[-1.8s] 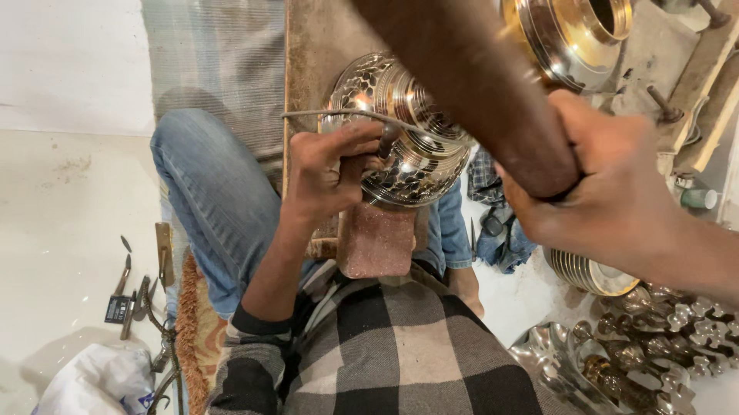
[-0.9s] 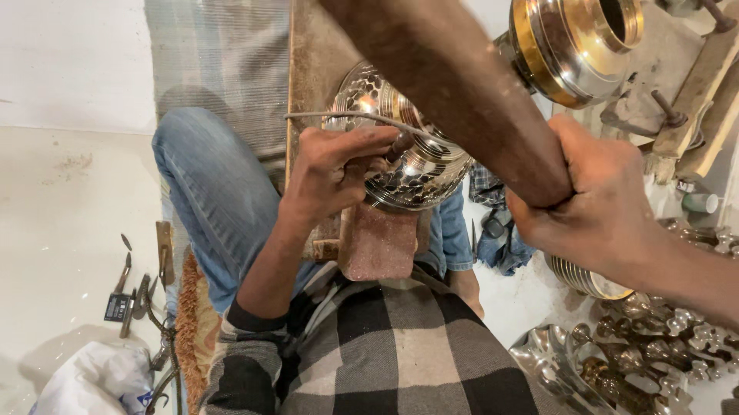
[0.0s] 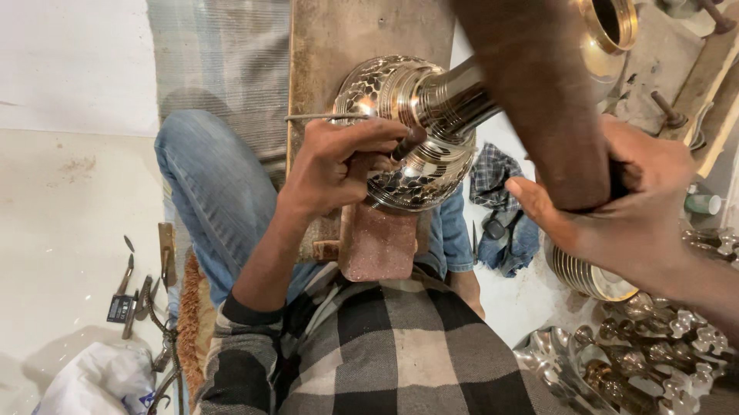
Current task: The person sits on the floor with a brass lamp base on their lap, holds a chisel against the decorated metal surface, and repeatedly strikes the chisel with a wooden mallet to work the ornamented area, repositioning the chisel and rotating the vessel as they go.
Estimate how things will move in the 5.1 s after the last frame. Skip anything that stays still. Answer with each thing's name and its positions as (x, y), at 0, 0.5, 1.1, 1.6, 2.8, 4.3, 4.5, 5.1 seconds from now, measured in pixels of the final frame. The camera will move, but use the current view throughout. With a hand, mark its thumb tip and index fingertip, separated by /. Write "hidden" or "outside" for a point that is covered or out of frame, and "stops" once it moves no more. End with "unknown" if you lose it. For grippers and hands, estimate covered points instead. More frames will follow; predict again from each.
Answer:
wooden mallet stick: (537, 86) (437, 93) (521, 107) (547, 129) (518, 105) (591, 167) (587, 171) (601, 169)
small dark chisel: (406, 144) (409, 149) (416, 161) (379, 129) (457, 110) (522, 155) (527, 158) (530, 161)
left hand: (376, 149)/(405, 129) (381, 153)/(410, 135) (384, 162)/(420, 145) (373, 149)/(393, 115) (440, 119)/(463, 93) (483, 150)/(529, 144) (493, 147)/(539, 143) (490, 153)/(539, 149)
right hand: (529, 192)/(552, 175) (531, 204)/(537, 168) (526, 199)/(547, 183) (506, 218)/(526, 211) (536, 207)/(553, 182) (512, 227)/(524, 221) (520, 227)/(532, 221) (538, 224)/(552, 220)

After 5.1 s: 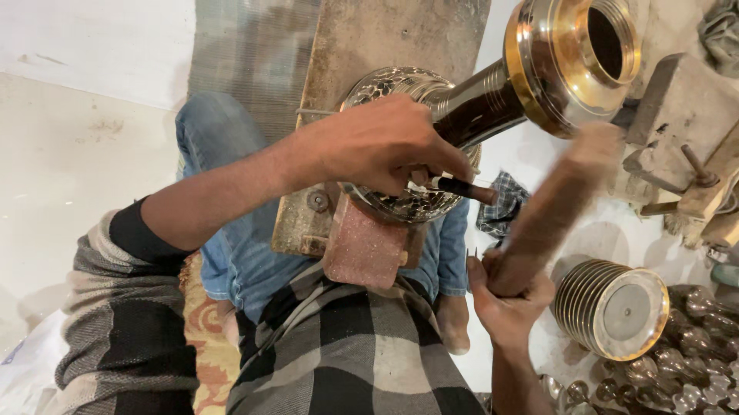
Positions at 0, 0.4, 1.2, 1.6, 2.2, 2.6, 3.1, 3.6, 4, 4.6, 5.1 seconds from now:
wooden mallet stick: (552, 210) (514, 214) (514, 224) (550, 266) (567, 291) (528, 277) (496, 262) (489, 248) (482, 249) (523, 290) (529, 301)
small dark chisel: (457, 187) (452, 186) (445, 190) (442, 191) (434, 193) (431, 191) (425, 192) (423, 193) (417, 191) (426, 201) (411, 201)
left hand: (416, 172)/(468, 175) (416, 167)/(470, 175) (405, 170)/(447, 181) (407, 170)/(442, 182) (397, 172)/(441, 186) (392, 169)/(438, 183) (390, 170)/(437, 187) (393, 165)/(428, 187) (379, 166)/(433, 187) (371, 161)/(440, 189) (356, 164)/(424, 188)
right hand: (477, 261)/(491, 259) (475, 252)/(491, 250) (464, 269)/(479, 266) (467, 272)/(480, 270) (472, 271)/(505, 271) (464, 266)/(470, 274) (454, 274)/(465, 263) (447, 269)/(457, 265) (456, 272)/(469, 262) (476, 276)/(483, 284) (466, 277)/(484, 279)

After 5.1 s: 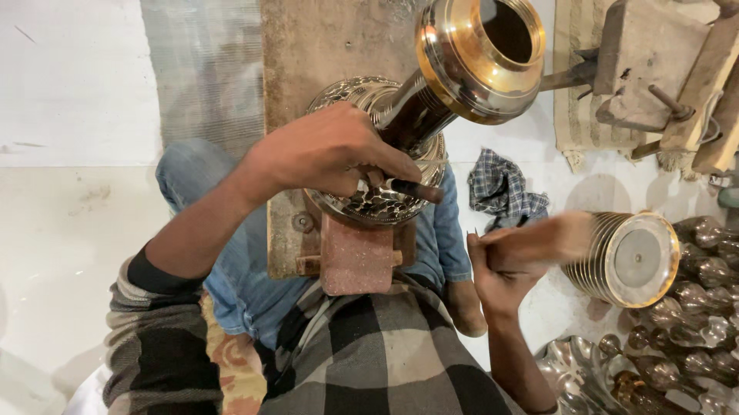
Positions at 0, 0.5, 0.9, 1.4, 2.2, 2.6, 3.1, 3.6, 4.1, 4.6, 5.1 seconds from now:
wooden mallet stick: (537, 244) (560, 262) (506, 240) (464, 230) (516, 282) (488, 267) (510, 294) (499, 243) (461, 261) (440, 302) (440, 302)
small dark chisel: (408, 188) (405, 189) (401, 188) (390, 186) (376, 189) (372, 193) (182, 110) (178, 238) (309, 182) (354, 183) (354, 302)
thin grey holding cord: (427, 161) (427, 161) (427, 161) (427, 161) (427, 161) (427, 161) (427, 161) (427, 161) (372, 159) (392, 171) (366, 259)
flat brass scraper: hidden hidden hidden hidden hidden hidden hidden hidden hidden (481, 247) (489, 227)
left hand: (351, 170)/(416, 174) (358, 169)/(413, 175) (370, 180)/(407, 177) (354, 164)/(403, 176) (334, 159)/(393, 181) (326, 158)/(387, 189) (203, 116)/(201, 88) (191, 230)/(171, 216) (323, 193)/(326, 182) (350, 189)/(365, 174) (350, 285)/(351, 283)
right hand: (476, 239)/(493, 237) (473, 236)/(487, 244) (467, 233)/(480, 251) (467, 249)/(478, 252) (456, 243)/(465, 247) (458, 240)/(465, 245) (421, 251)/(431, 249) (417, 236)/(433, 229) (454, 296)/(465, 275) (477, 231)/(483, 226) (470, 223)/(473, 212)

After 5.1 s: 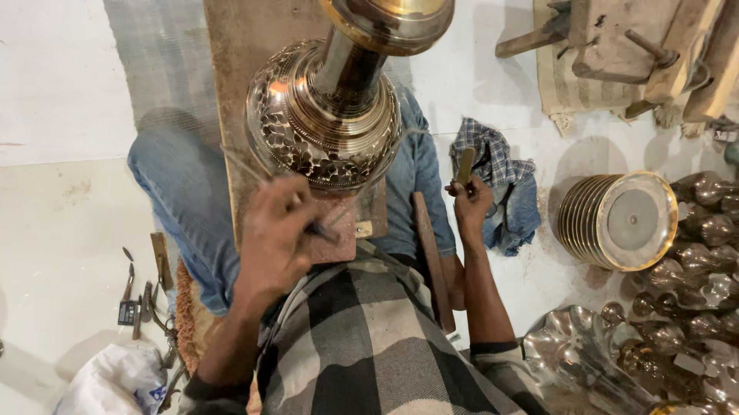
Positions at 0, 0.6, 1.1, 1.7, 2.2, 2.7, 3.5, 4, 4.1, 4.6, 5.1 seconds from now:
small dark chisel: (318, 229) (302, 20) (300, 50) (274, 56) (274, 59) (271, 56) (274, 57) (272, 56) (267, 50) (273, 47) (292, 76)
engraved brass lamp base: (343, 83) (345, 94) (338, 86) (321, 88) (323, 87) (321, 82) (325, 74) (323, 67) (323, 70) (331, 77) (330, 89)
thin grey holding cord: (344, 207) (317, 217) stops
flat brass scraper: (465, 167) (392, 104) (388, 101) (354, 150) (363, 128) (345, 106) (328, 159) (322, 166) (335, 126) (349, 106) (367, 115)
left hand: (312, 213)/(314, 211) (365, 75)/outside (356, 76)/(344, 2) (339, 75)/(320, 7) (336, 80)/(319, 16) (338, 76)/(317, 3) (331, 77)/outside (332, 82)/outside (326, 76)/outside (335, 85)/outside (332, 59)/outside
right hand: (446, 164)/(448, 153) (385, 111)/(385, 79) (382, 106)/(375, 78) (361, 121)/(351, 91) (354, 102)/(324, 99) (351, 126)/(312, 120) (333, 151)/(303, 129) (321, 162)/(297, 139) (323, 166)/(292, 141) (344, 134)/(326, 122) (359, 123)/(348, 113)

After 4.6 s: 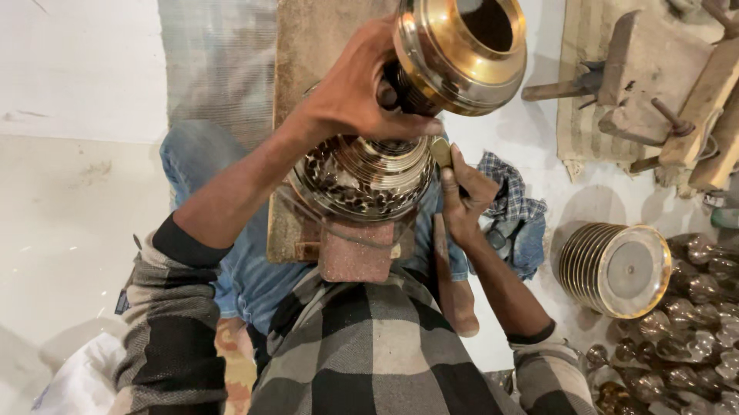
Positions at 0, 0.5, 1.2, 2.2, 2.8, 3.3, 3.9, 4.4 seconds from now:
small dark chisel: (387, 95) (399, 122) (398, 119) (396, 120) (384, 103) (400, 59) (384, 109) (382, 108)
flat brass scraper: (441, 153) (450, 162) (448, 162) (427, 164) (373, 202) (416, 199) (439, 197) (426, 207)
left hand: (440, 137)/(454, 34) (438, 112)/(435, 52) (441, 113)/(430, 46) (445, 117)/(424, 43) (432, 129)/(423, 34) (427, 131)/(468, 25) (440, 127)/(438, 66) (438, 126)/(432, 66)
right hand: (429, 177)/(418, 166) (437, 166)/(437, 159) (430, 169)/(428, 169) (428, 186)/(403, 176) (378, 228)/(372, 188) (407, 198)/(390, 187) (437, 194)/(415, 163) (421, 190)/(409, 178)

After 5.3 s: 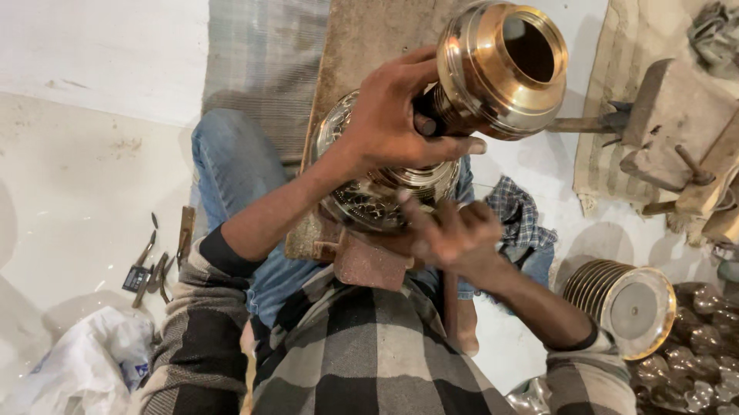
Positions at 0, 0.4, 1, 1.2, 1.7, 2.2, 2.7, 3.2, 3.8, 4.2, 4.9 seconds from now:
small dark chisel: (424, 124) (429, 88) (424, 139) (415, 135) (414, 133) (415, 131) (414, 129) (414, 115) (435, 141) (421, 140) (419, 136)
engraved brass lamp base: (430, 129) (425, 130) (434, 142) (432, 143) (430, 139) (429, 134) (428, 131) (426, 139) (438, 149) (436, 143) (433, 134)
flat brass scraper: (418, 204) (397, 227) (476, 181) (454, 223) (426, 227) (420, 230) (401, 205) (385, 242) (435, 226) (469, 191) (442, 175)
left hand: (469, 153)/(471, 83) (447, 153)/(493, 53) (476, 156)/(470, 93) (466, 162)/(467, 106) (466, 159)/(466, 96) (465, 159)/(466, 87) (467, 158)/(470, 80) (454, 167)/(479, 87) (487, 157)/(477, 83) (473, 161)/(464, 91) (463, 159)/(464, 86)
right hand: (398, 230)/(392, 197) (418, 216)/(399, 202) (466, 187)/(465, 169) (461, 195)/(444, 188) (441, 208)/(420, 199) (439, 205)/(422, 196) (420, 222)/(411, 196) (430, 230)/(405, 218) (462, 200)/(448, 203) (460, 196)/(464, 189) (450, 186)/(435, 186)

